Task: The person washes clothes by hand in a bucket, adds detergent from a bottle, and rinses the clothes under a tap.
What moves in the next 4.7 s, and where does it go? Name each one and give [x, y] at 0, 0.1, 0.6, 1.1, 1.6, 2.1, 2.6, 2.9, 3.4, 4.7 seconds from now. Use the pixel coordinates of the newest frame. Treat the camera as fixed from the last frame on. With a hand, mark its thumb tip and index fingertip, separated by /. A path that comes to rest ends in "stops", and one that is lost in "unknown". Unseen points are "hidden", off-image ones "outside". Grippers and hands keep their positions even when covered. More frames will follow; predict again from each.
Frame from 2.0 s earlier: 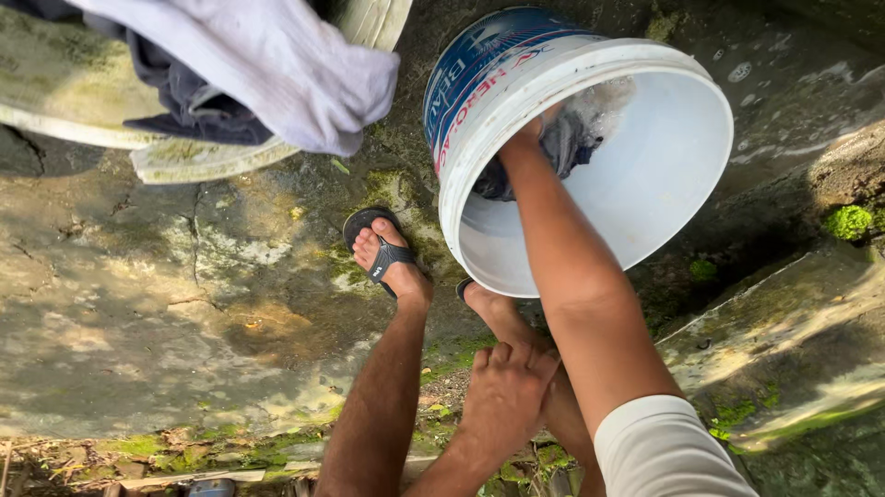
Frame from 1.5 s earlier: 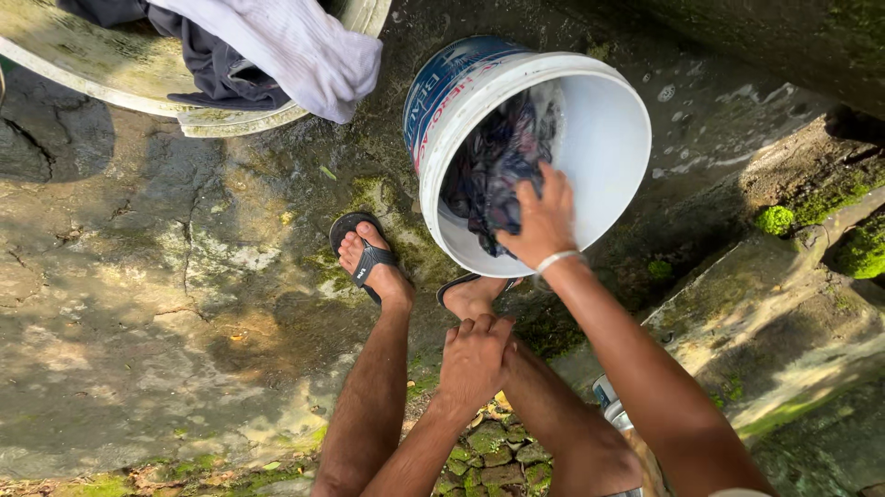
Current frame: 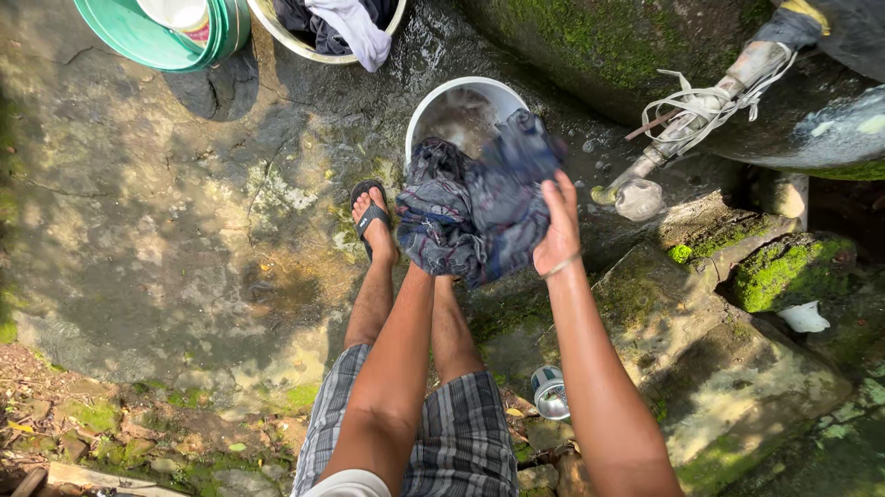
dark patterned cloth: [470, 207] [469, 192] [451, 187] [467, 212] [502, 250] [471, 153] [456, 210] [447, 282] [479, 232] [509, 222]
left hand: [439, 208]/[440, 207] [431, 211]/[428, 210] [432, 224]/[414, 228] [452, 264]/[427, 269] [533, 438]/[517, 406] [441, 238]/[453, 209] [455, 174]/[437, 193] [432, 175]/[470, 210] [445, 242]/[464, 256] [527, 208]/[501, 200]
right hand: [550, 190]/[550, 173] [533, 189]/[538, 170] [529, 254]/[529, 233] [530, 270]/[540, 245] [476, 207]/[496, 180] [515, 200]/[530, 188] [456, 332]/[460, 308] [512, 427]/[503, 374] [590, 286]/[546, 247] [570, 227]/[541, 203]

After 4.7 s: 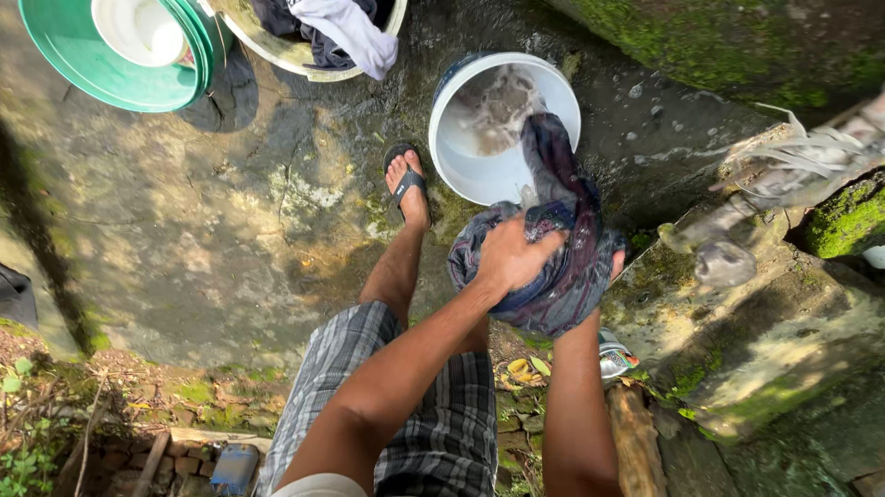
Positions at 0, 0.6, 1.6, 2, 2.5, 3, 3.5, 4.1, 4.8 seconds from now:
dark patterned cloth: [546, 248] [527, 264] [579, 305] [604, 322] [621, 324] [624, 328] [628, 322] [623, 327] [620, 317]
white paint bucket with blue label: [503, 128] [503, 128] [498, 114] [447, 144] [481, 152] [378, 114] [459, 56] [466, 81] [466, 81]
metal tap: [722, 262] [722, 262] [722, 262] [722, 262] [722, 262] [722, 262] [722, 262] [722, 262] [585, 111]
left hand: [563, 240]/[535, 223] [542, 230]/[521, 231] [453, 177]/[449, 182] [492, 219]/[498, 193] [586, 247]/[583, 237] [532, 241]/[529, 229] [454, 144]/[455, 134] [535, 183]/[523, 172] [620, 122]/[606, 119]
right hand: [615, 246]/[583, 216] [569, 251]/[546, 237] [653, 361]/[643, 314] [643, 365]/[641, 337] [642, 369]/[639, 344] [646, 366]/[643, 344] [651, 361]/[646, 338] [656, 361]/[649, 334] [654, 343]/[661, 331]

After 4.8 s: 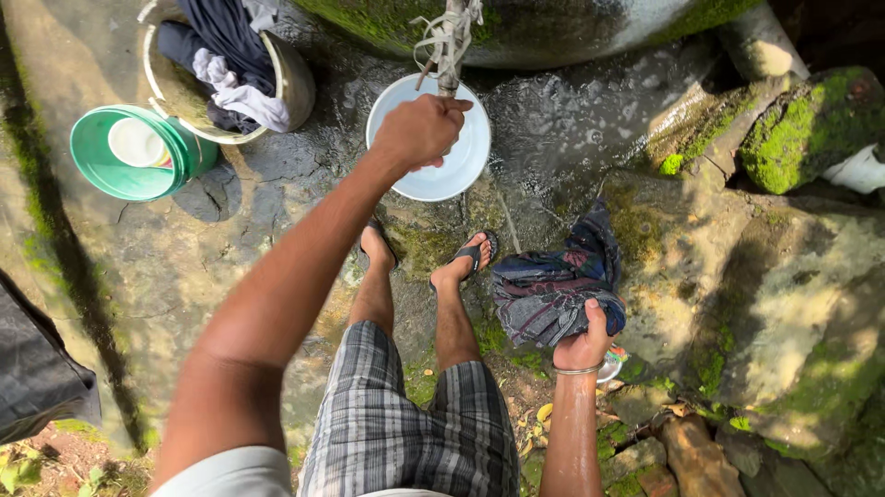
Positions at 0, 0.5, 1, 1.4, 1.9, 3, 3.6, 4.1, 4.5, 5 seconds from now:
dark patterned cloth: [557, 287] [556, 295] [505, 356] [543, 391] [558, 385] [666, 412] [648, 425] [624, 430] [632, 466] [584, 430]
metal tap: [442, 119] [469, 187] stops
left hand: [452, 116]/[453, 119] [452, 193]/[457, 178] [514, 282]/[519, 263] [576, 327]/[587, 291] [629, 341]/[618, 315] [716, 472]/[743, 455] [695, 496]/[714, 476] outside outside outside
right hand: [593, 304]/[600, 292] [587, 318]/[598, 305] [538, 455]/[553, 407] outside/[625, 473] outside/[664, 452] [796, 420]/[742, 380] [741, 384]/[689, 372] [643, 369]/[621, 373] [674, 429]/[645, 414] [570, 381]/[577, 385]

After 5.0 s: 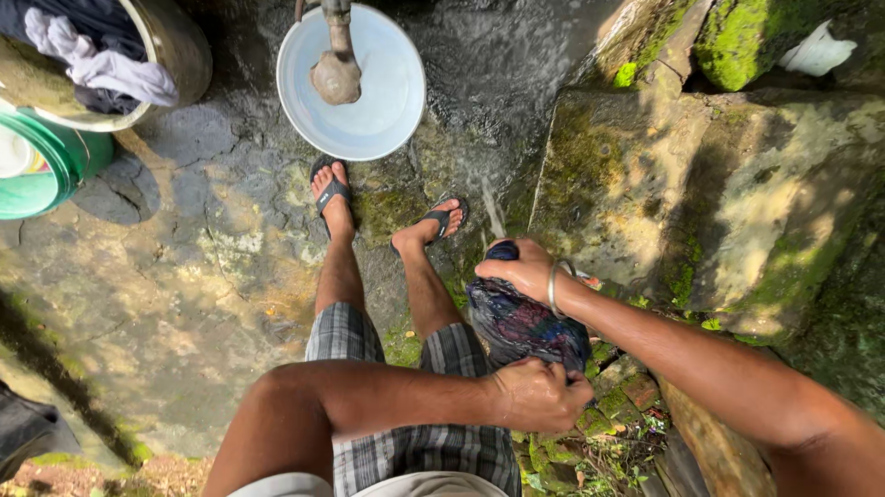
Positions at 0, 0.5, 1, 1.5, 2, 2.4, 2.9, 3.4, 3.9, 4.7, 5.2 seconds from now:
dark patterned cloth: [528, 324] [505, 310] [440, 211] [365, 54] stops
metal tap: [336, 79] [336, 79] [336, 79] [336, 79] [336, 79] [336, 79] [336, 79] [359, 64] [334, 74] stops
left hand: [562, 400]/[555, 380] [539, 377]/[537, 360] [352, 174]/[342, 163] [321, 61]/[316, 56] [339, 16]/[354, 25] [320, 45]/[339, 41] [287, 89]/[288, 51] [371, 83]/[371, 75] [329, 96]/[320, 79] [248, 244]/[242, 224] [224, 234]/[220, 213]
right hand: [481, 270]/[493, 273] [466, 256]/[482, 266] [479, 162]/[451, 155] [358, 41]/[360, 43] [336, 31]/[326, 26] [377, 39]/[364, 49] [372, 80]/[350, 87] [380, 78]/[367, 81] [492, 179]/[485, 187] [576, 207]/[569, 209] [528, 181]/[517, 193]

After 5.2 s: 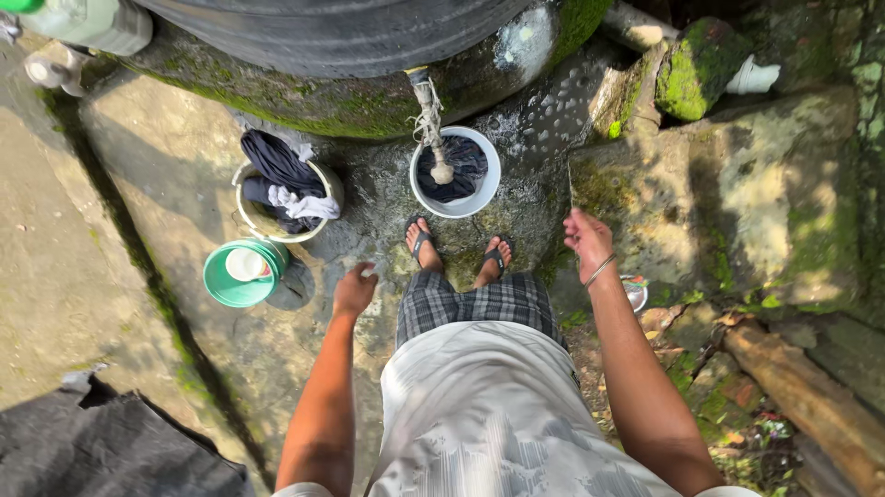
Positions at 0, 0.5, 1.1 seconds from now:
left hand: [374, 276]/[370, 265] [369, 250]/[364, 235] [417, 232]/[413, 222]
right hand: [574, 215]/[568, 224] [572, 251]/[581, 260] [628, 362]/[628, 362]

